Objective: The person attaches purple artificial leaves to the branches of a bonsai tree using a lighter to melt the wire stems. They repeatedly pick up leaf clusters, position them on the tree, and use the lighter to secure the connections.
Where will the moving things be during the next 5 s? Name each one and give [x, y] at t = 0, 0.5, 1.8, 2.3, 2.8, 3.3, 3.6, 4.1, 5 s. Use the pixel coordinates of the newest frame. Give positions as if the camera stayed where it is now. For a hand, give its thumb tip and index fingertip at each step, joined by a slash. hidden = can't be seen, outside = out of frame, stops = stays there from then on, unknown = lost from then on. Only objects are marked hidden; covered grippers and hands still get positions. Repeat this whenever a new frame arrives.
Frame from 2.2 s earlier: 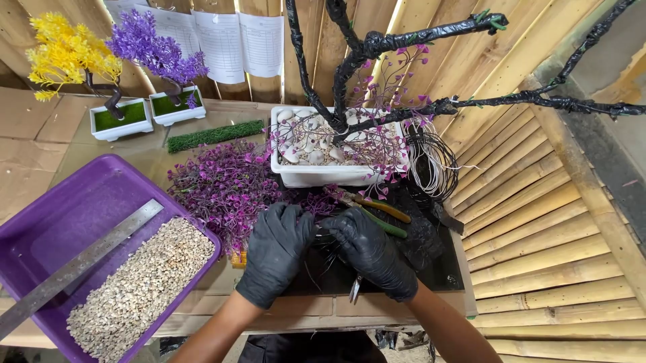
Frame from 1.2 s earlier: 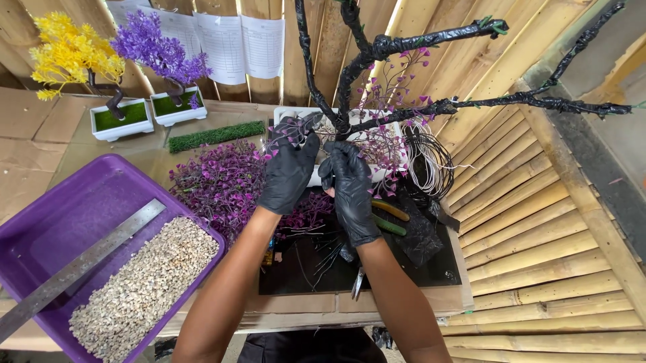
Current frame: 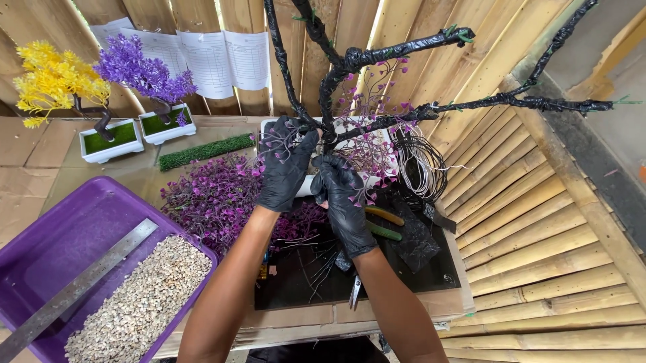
purple artificial leaf sprig: [280, 143] [274, 146] [270, 153] stops
left hand: [322, 139]/[308, 123] [317, 136]/[309, 130] [318, 133]/[317, 121] [309, 129]/[313, 120] [312, 130]/[318, 118] [319, 132]/[316, 121] stops
right hand: [325, 164]/[317, 161] [327, 165]/[319, 162] [326, 160]/[314, 161] [338, 160]/[316, 150] [328, 175]/[311, 172] [325, 151]/[315, 146] [329, 155]/[321, 148] [327, 155]/[316, 150] [327, 153]/[314, 163]

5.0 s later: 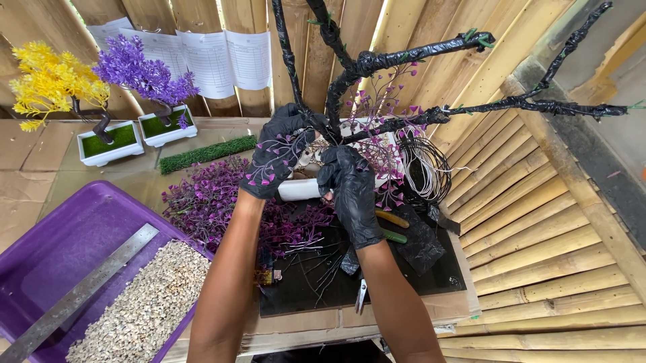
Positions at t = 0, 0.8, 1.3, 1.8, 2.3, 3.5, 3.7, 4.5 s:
left hand: [324, 132]/[325, 125] [321, 130]/[324, 128] [320, 129]/[320, 122] [309, 134]/[311, 120] [309, 145]/[313, 127] [310, 137]/[316, 122] [315, 136]/[319, 122] [324, 132]/[322, 118]
right hand: [333, 155]/[320, 165] [335, 148]/[322, 167] [334, 141]/[321, 166] [336, 164]/[325, 179] [348, 170]/[331, 176] [348, 167]/[333, 177] [339, 166]/[325, 159] [337, 155]/[321, 157]

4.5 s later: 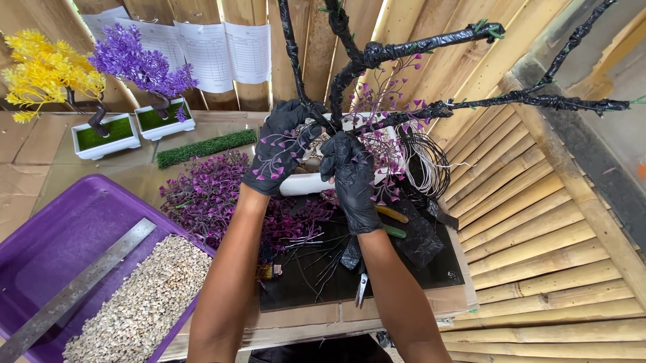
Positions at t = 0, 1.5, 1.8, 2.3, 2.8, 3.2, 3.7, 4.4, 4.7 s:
left hand: [327, 125]/[325, 111] [323, 122]/[320, 126] [322, 125]/[319, 125] [320, 124]/[320, 118] [323, 128]/[323, 121] [325, 129]/[326, 121] [324, 131]/[323, 118] stops
right hand: [340, 149]/[323, 151] [329, 143]/[320, 147] [331, 140]/[321, 152] [325, 142]/[320, 155] [327, 146]/[324, 150] [328, 147]/[323, 153] [329, 145]/[320, 145] [332, 146]/[326, 143] [324, 142]/[320, 142]

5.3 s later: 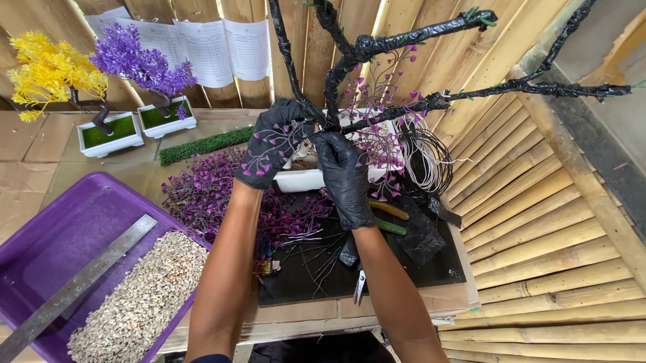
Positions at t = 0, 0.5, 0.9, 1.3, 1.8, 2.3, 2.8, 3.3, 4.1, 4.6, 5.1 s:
purple artificial leaf sprig: [272, 146] [273, 147] [274, 148] [280, 151] [282, 148] [284, 151] [282, 151] [292, 150] [278, 147] [273, 144] [268, 143]
left hand: [307, 126]/[306, 118] [315, 122]/[314, 110] [316, 131]/[314, 112] [319, 128]/[312, 110] [322, 126]/[317, 108] [319, 126]/[314, 109] [319, 129]/[316, 111] [316, 127]/[317, 121] [314, 123]/[316, 118] [309, 119]/[313, 115] [320, 115]/[309, 97]
right hand: [315, 138]/[315, 133] [310, 133]/[313, 129] [313, 149]/[316, 143] [328, 136]/[338, 120] [322, 129]/[337, 112] [321, 118]/[329, 118] [312, 124]/[332, 113] [311, 127]/[333, 112] [307, 126]/[326, 111] [314, 121]/[331, 118] [310, 117]/[329, 111]

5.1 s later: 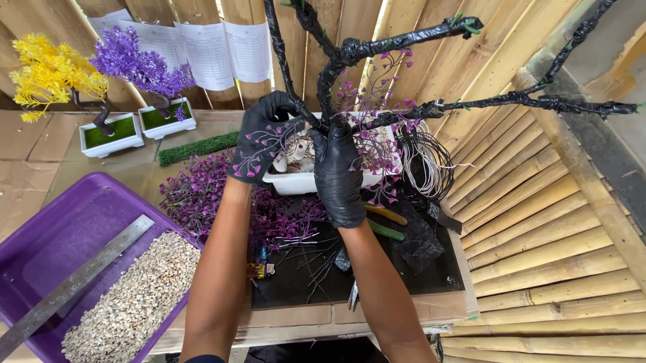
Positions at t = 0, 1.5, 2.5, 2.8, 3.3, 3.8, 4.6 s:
purple artificial leaf sprig: [262, 147] [272, 151] [282, 142] [291, 141] [292, 145] [291, 145] [283, 142]
left hand: [315, 120]/[304, 102] [312, 146]/[302, 118] [315, 151]/[305, 135] [320, 131]/[311, 122] [324, 131]/[313, 124] [321, 130]/[313, 124] [315, 142]/[305, 132]
right hand: [304, 122]/[324, 117] [300, 134]/[327, 122] [321, 141]/[330, 118] [328, 139]/[333, 116] [327, 139]/[330, 116] [327, 140]/[331, 118] [343, 227]/[342, 212]

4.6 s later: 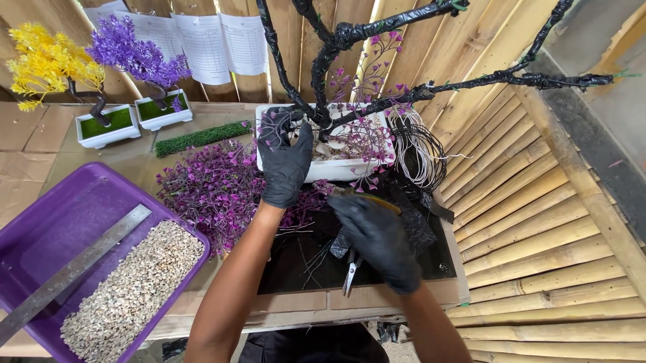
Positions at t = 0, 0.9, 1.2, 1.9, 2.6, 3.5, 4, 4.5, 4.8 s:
pliers with green and yellow handles: [365, 199] [375, 200] [401, 211] [311, 229] [299, 250] [264, 161] [272, 149] [280, 146] [283, 148]
purple artificial leaf sprig: [277, 125] [274, 145] stops
left hand: [309, 129]/[299, 120] [339, 239]/[330, 211] [332, 244]/[334, 223] [314, 238]/[296, 197] [322, 255]/[297, 224] [280, 180]/[261, 173] [291, 173]/[268, 165] [297, 171]/[274, 171] [293, 167]/[275, 164]
right hand: [336, 212]/[335, 197] [387, 207]/[386, 194] [417, 226]/[416, 214] [310, 256]/[302, 245] [310, 260]/[295, 246] [372, 216]/[370, 205] [383, 211]/[383, 205] [388, 214]/[384, 199] [377, 212]/[384, 196]

